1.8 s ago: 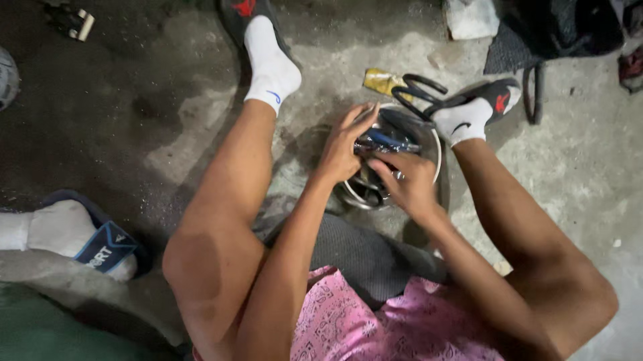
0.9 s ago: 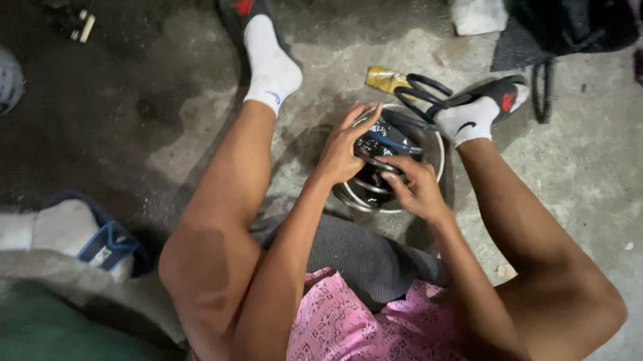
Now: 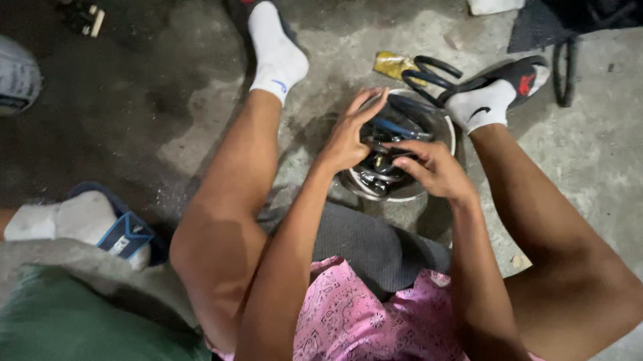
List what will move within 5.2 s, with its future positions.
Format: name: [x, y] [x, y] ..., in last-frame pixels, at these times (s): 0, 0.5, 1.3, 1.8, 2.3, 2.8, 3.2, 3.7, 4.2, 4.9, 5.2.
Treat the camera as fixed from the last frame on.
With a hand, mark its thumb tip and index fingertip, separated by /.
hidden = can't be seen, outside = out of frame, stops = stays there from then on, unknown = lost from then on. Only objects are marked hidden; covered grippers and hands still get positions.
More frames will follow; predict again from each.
black metal coil spring: [400, 126] [403, 129] [401, 128] [402, 125] [403, 118] [406, 116] [397, 115] [380, 118] [377, 116] [397, 114] [391, 113]
small dark piece of sandpaper: [394, 156] [394, 156] [395, 159] [397, 154] hidden hidden hidden hidden hidden [423, 139] [417, 140]
left hand: [367, 143]/[388, 91] [359, 147]/[387, 94] [364, 140]/[390, 93] [369, 141]/[392, 95] [374, 131]/[393, 84] [379, 128]/[394, 86] [364, 126]/[387, 83] [371, 119]/[370, 77] [346, 134]/[348, 104] [378, 118]/[375, 126] [372, 114]/[371, 132]
right hand: [395, 163]/[389, 149] [400, 165]/[387, 144] [377, 155]/[381, 143] [377, 152]/[381, 139] [380, 141]/[386, 130] [386, 143]/[390, 129] [370, 132]/[376, 121] [410, 143]/[405, 135] [387, 158]/[383, 152] [396, 142]/[401, 126] [381, 152]/[398, 130]

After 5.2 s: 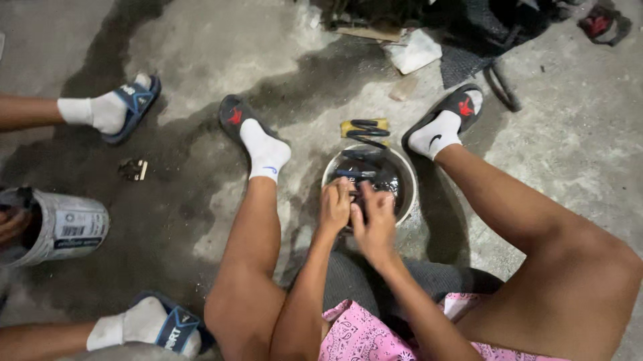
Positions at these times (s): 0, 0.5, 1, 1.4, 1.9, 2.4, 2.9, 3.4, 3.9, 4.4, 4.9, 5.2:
black metal coil spring: [360, 173] [360, 181] [350, 187] [346, 185] [349, 184] [351, 187] [349, 187] [354, 184] [352, 183] [356, 187] stops
small dark piece of sandpaper: [385, 187] [381, 191] [376, 192] [371, 194] [365, 195] [369, 200] [362, 206] [394, 196] [389, 199] hidden hidden hidden
left hand: [344, 179]/[351, 193] [341, 183]/[345, 199] [336, 192]/[340, 206] [332, 189]/[331, 205] [335, 191]/[332, 206] [333, 192]/[337, 208] [334, 195]/[339, 201] [341, 188]/[346, 205] [341, 187]/[346, 201] [337, 192]/[342, 204] stops
right hand: [360, 206]/[366, 184] [377, 205]/[375, 182] [389, 212]/[381, 190] [362, 221]/[367, 194] [355, 217]/[362, 195] [365, 216]/[367, 195] [357, 227]/[351, 202] [387, 211]/[380, 191] [385, 205]/[387, 198] [358, 220]/[358, 202] [361, 223]/[358, 207] [364, 211]/[362, 202]

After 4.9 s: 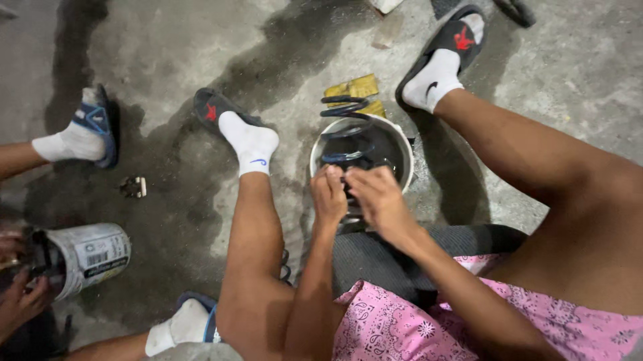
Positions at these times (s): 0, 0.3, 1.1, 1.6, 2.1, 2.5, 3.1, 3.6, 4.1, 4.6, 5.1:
black metal coil spring: [348, 157] [348, 157] [353, 149] [354, 148] [361, 141] [367, 142] [362, 147] [368, 142] stops
small dark piece of sandpaper: hidden hidden hidden hidden hidden hidden hidden hidden hidden [408, 169] [407, 152]
left hand: [331, 167]/[342, 180] [332, 169]/[341, 180] [335, 166]/[346, 166] [346, 164]/[349, 160] [346, 155]/[359, 166] [353, 157]/[361, 165] [362, 157]/[355, 151] [361, 154]/[365, 161] [357, 161]/[367, 169] [354, 161]/[364, 168] [367, 163]/[361, 159]
right hand: [360, 194]/[353, 179] [360, 181]/[355, 172] [365, 178]/[359, 164] [364, 189]/[352, 173] [382, 166]/[372, 154] [385, 167]/[381, 160] [374, 173]/[365, 162] [396, 172]/[387, 157] [414, 177]/[416, 172] [437, 179]/[410, 168] [421, 159]/[410, 143]

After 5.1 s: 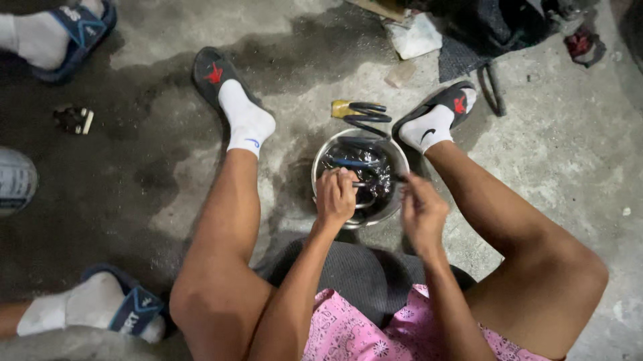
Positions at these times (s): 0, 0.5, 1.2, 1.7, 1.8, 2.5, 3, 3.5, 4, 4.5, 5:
small dark piece of sandpaper: [399, 179] [386, 182] [388, 188] [388, 186] [389, 188] [372, 189] [373, 186] [375, 183] [376, 180] [377, 180] [387, 182]
left hand: [352, 179]/[350, 173] [349, 179]/[343, 172] [347, 175]/[347, 181] [344, 172]/[348, 190] [343, 172]/[348, 189] [342, 180]/[345, 182] [340, 176]/[343, 183] [341, 177]/[343, 181] [350, 179]/[346, 175] [343, 171]/[346, 183] [353, 179]/[344, 168]
right hand: [409, 189]/[404, 172] [379, 196]/[375, 180] [381, 189]/[382, 178] [377, 194]/[377, 182] [376, 194]/[378, 183] [370, 196]/[370, 183] [377, 188]/[374, 184] [375, 190]/[374, 184] [378, 186]/[379, 175] [372, 190]/[372, 178] [382, 188]/[384, 176]

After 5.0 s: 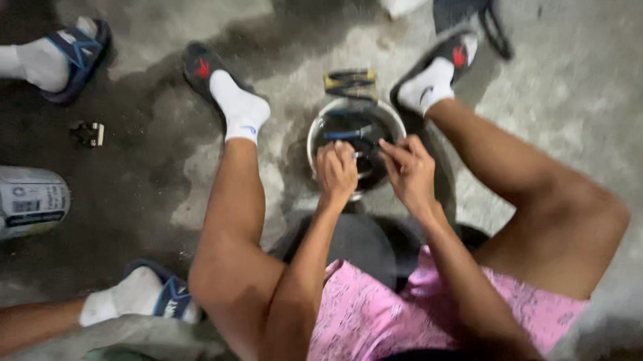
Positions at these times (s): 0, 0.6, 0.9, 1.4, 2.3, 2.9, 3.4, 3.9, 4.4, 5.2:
small dark piece of sandpaper: [387, 148] hidden hidden hidden [373, 148] [365, 159] [363, 156] [361, 160] [368, 156] [367, 152]
left hand: [352, 151]/[343, 141] [344, 148]/[344, 152] [344, 149]/[348, 153] [345, 143]/[346, 159] [356, 149]/[352, 143] [349, 167]/[349, 158] [358, 160]/[351, 157] [356, 172]/[352, 149] [364, 169]/[351, 159] [358, 173]/[352, 143]
right hand: [383, 155]/[383, 142] [379, 161]/[375, 156] [384, 155]/[378, 145] [380, 161]/[386, 156] [384, 160]/[388, 158] [366, 166]/[366, 157] [365, 159]/[361, 150] [360, 163]/[357, 153] [362, 156]/[365, 149] [356, 148]/[358, 152]

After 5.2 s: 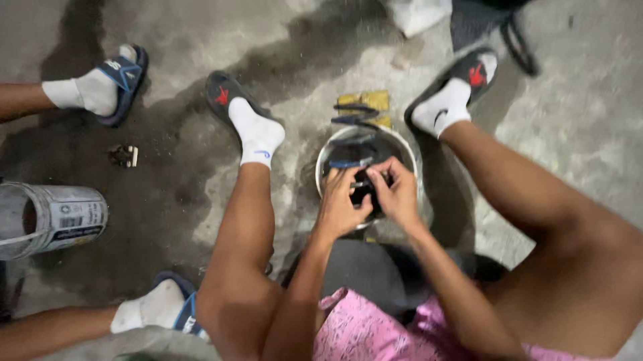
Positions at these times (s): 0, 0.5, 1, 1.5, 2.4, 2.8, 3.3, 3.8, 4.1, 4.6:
black metal coil spring: [355, 163] [360, 163] [362, 158] [370, 157] [368, 154] [369, 155] [364, 160] [363, 162] stops
small dark piece of sandpaper: [378, 176] hidden hidden hidden hidden hidden hidden hidden [414, 171] [377, 191]
left hand: [368, 197]/[361, 168] [348, 177]/[353, 177] [357, 173]/[361, 174] [363, 166]/[369, 167] [362, 166]/[367, 163] [359, 168]/[363, 163] [356, 173]/[361, 168] [352, 176]/[359, 178] stops
right hand: [367, 172]/[369, 175] [372, 169]/[375, 171] [378, 165]/[380, 167] [395, 159]/[398, 164] [390, 160]/[391, 166] [390, 160]/[393, 165] [395, 163]/[395, 167] [392, 166]/[393, 173] [398, 170]/[405, 168] [371, 182]/[376, 183]

